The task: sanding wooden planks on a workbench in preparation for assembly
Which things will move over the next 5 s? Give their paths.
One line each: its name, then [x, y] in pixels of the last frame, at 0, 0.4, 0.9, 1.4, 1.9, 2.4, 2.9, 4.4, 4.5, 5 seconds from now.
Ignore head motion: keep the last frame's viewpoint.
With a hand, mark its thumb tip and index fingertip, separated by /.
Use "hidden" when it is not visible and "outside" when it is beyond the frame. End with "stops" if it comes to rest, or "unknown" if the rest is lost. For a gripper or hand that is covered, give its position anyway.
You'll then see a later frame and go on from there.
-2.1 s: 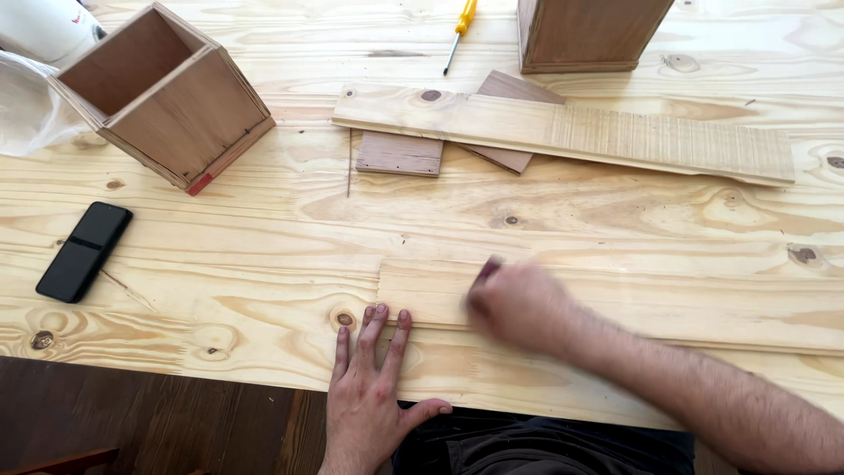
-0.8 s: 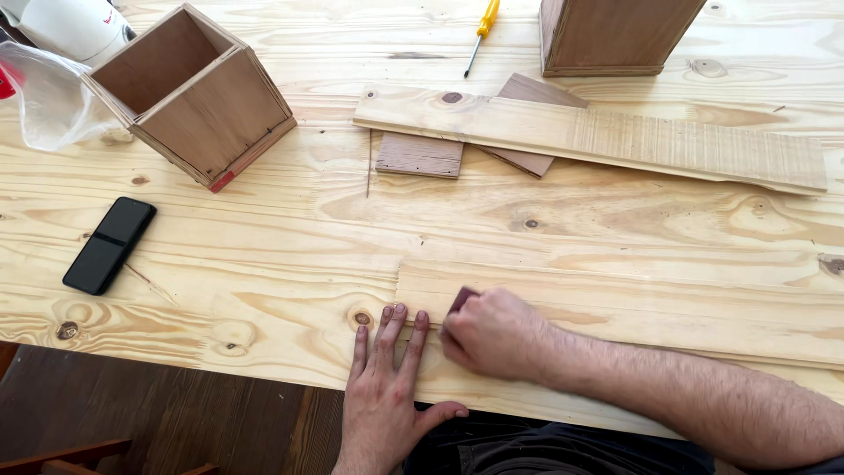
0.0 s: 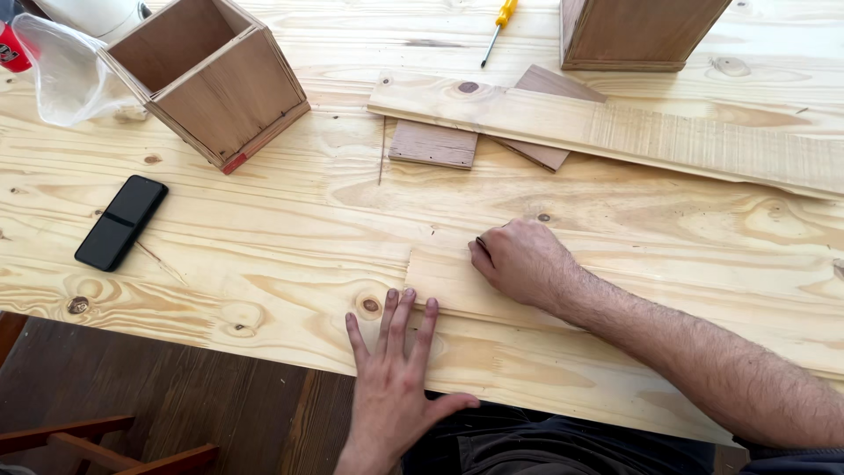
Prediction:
long smooth pine plank: [653, 290] [652, 295] [648, 286] [647, 300] [644, 294] [652, 291] [650, 280] [633, 304] [633, 280] [635, 282]
maroon sandpaper piece: [481, 245] [473, 261] [474, 247] [453, 286] [447, 259] [426, 275] [412, 275] [403, 259] [402, 297] [413, 300]
left hand: [484, 402]/[433, 301] [624, 440]/[597, 338] [615, 434]/[586, 332] [608, 435]/[584, 353] [616, 435]/[581, 345] [626, 432]/[592, 342] [622, 429]/[587, 343] [569, 365]/[584, 331] [568, 374]/[580, 350] [567, 377]/[578, 354]
right hand: [474, 244]/[507, 265] [463, 258]/[496, 277] [469, 247]/[497, 269] [439, 311]/[465, 317] [440, 268]/[461, 281] [424, 275]/[446, 286] [403, 302]/[423, 297] [399, 266]/[422, 269] [396, 326]/[423, 319] [409, 328]/[434, 325]

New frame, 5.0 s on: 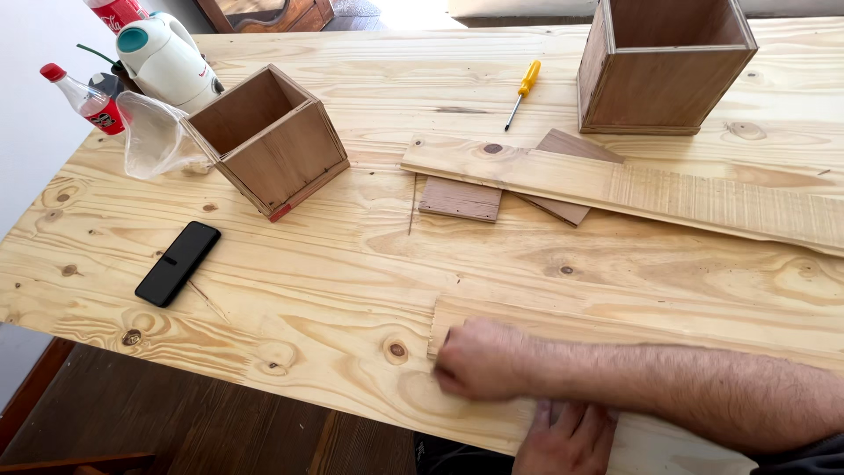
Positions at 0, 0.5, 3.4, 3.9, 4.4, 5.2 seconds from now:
long smooth pine plank: [666, 338] [668, 367] [711, 385] [710, 370] [705, 373] [718, 377]
maroon sandpaper piece: [443, 347] [486, 312] hidden hidden hidden [687, 359]
left hand: [599, 435]/[610, 411] [603, 430]/[617, 386] [593, 389]/[613, 313] [600, 356]/[591, 322] [602, 354]/[594, 329] [598, 348]/[588, 334]
right hand: [439, 374]/[463, 373] [477, 314]/[506, 325] unknown

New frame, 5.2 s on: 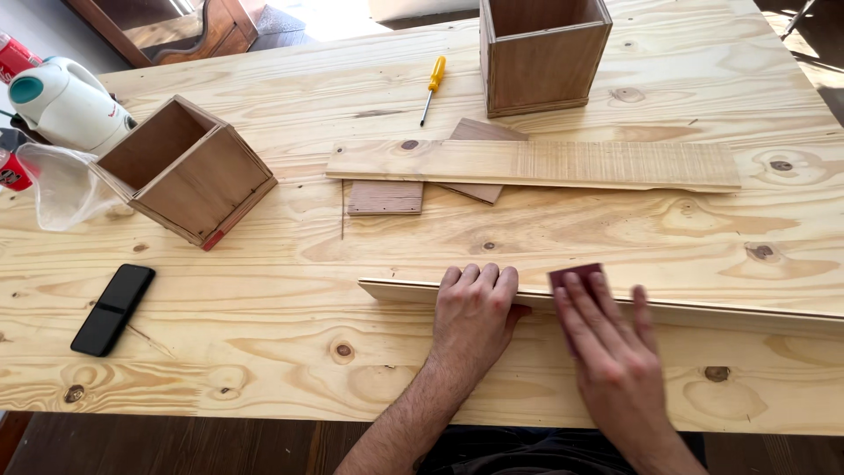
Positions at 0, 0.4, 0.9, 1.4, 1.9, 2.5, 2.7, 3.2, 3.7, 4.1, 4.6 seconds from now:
long smooth pine plank: [613, 309] [599, 307] [611, 309] [604, 306] [590, 304] [593, 309] [599, 307] [601, 311] [630, 312] [634, 315] [640, 316]
maroon sandpaper piece: [578, 297] [630, 297] [581, 290] [602, 283] [614, 280] [618, 290] [637, 284] [632, 294] [631, 310] [700, 293] [716, 293]
right hand: [575, 329]/[558, 290] [617, 329]/[606, 288] [581, 329]/[562, 275] [601, 329]/[574, 273] [606, 326]/[587, 273] [627, 336]/[595, 281] [637, 335]/[607, 281] [645, 338]/[614, 291] [646, 351]/[624, 301] [681, 338]/[670, 288] [709, 353]/[687, 293]

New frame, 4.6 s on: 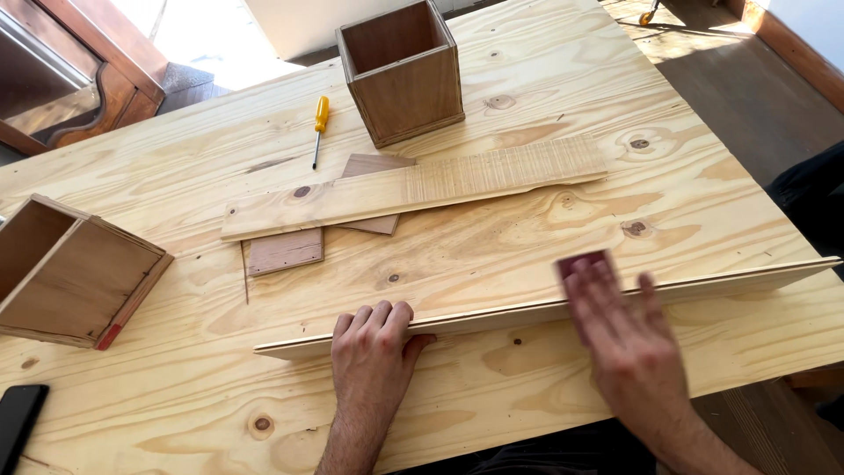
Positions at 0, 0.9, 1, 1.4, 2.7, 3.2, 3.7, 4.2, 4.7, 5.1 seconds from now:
long smooth pine plank: [541, 314] [541, 314] [541, 313] [541, 314] [541, 311] [539, 313] [538, 315] [527, 314] stops
maroon sandpaper piece: [589, 282] [653, 281] [661, 282] [718, 268] [800, 268] [757, 273] [580, 298] [510, 295] [456, 309] [451, 308]
left hand: [433, 336]/[404, 329] [434, 334]/[404, 327] [433, 335]/[404, 329] [434, 334]/[405, 328] [435, 333]/[403, 328] [436, 334]/[406, 323] [439, 333]/[409, 325] [439, 338]/[412, 318] [437, 356]/[409, 305] [303, 371]/[290, 308]
right hand: [599, 339]/[562, 290] [643, 324]/[640, 275] [661, 322]/[649, 276] [708, 302]/[700, 257] [798, 311]/[765, 265] [761, 318]/[735, 269] [603, 347]/[561, 306] [525, 330]/[492, 296] [488, 342]/[446, 317] [477, 340]/[438, 319]

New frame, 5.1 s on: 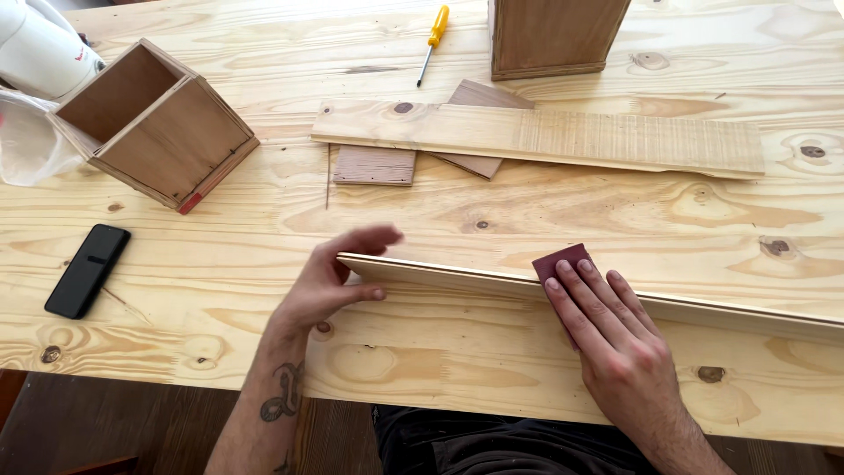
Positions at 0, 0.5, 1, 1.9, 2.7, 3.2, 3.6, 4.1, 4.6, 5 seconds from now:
long smooth pine plank: [653, 305] [697, 302] [692, 301] [689, 304] [681, 304] [671, 300] stops
maroon sandpaper piece: [567, 276] [659, 269] [657, 278] [581, 279] [546, 275] [517, 270] [518, 251] [462, 250] [452, 246] [462, 267]
left hand: [387, 292]/[387, 227] [472, 285]/[486, 258] [479, 286]/[500, 262] [480, 286]/[503, 263] [480, 287]/[504, 263] [479, 286]/[501, 263] [479, 284]/[499, 264] [472, 277]/[486, 273] [463, 272]/[484, 251] [475, 278]/[491, 268]
right hand: [586, 317]/[552, 282] [647, 302]/[634, 261] [652, 301]/[641, 270] [599, 320]/[572, 280] [565, 314]/[538, 274] [536, 314]/[502, 273] [525, 293]/[495, 251] [481, 293]/[448, 250] [466, 295]/[432, 250] [488, 310]/[452, 268]

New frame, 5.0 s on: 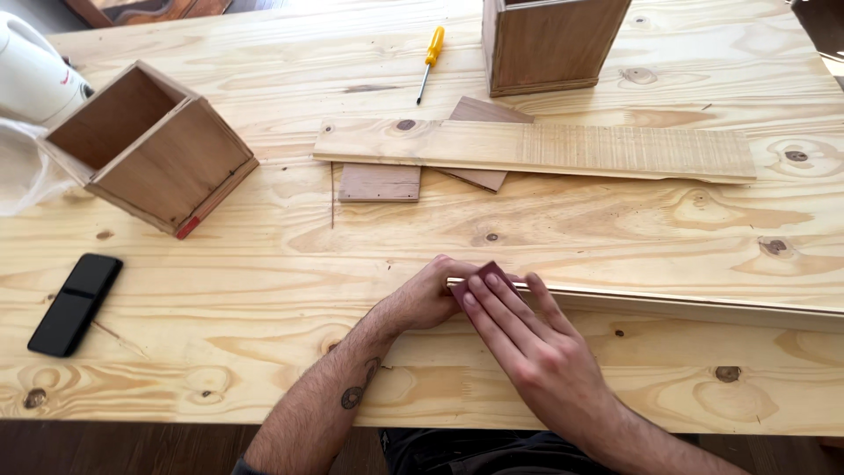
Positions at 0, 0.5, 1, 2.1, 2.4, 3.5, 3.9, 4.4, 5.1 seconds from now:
long smooth pine plank: [688, 309] [702, 313] [703, 313] [715, 313] [716, 313] [691, 312] [608, 333] [615, 331] [619, 326]
maroon sandpaper piece: [483, 288] [567, 289] [586, 277] [677, 289] [657, 300] [713, 304] [700, 298] [692, 300] [594, 309]
left hand: [492, 297]/[506, 287] [497, 306]/[520, 282] [497, 306]/[520, 281] [498, 308]/[518, 283] [497, 308]/[520, 285] [480, 310]/[500, 286] [379, 340]/[402, 317] [572, 368]/[555, 278] [545, 335]/[511, 326]
right hand: [512, 330]/[474, 289] [584, 335]/[550, 293] [585, 326]/[563, 282] [677, 332]/[652, 289] [685, 342]/[644, 299] [726, 340]/[713, 298] [712, 334]/[699, 293] [673, 333]/[664, 293] [591, 361]/[571, 301]

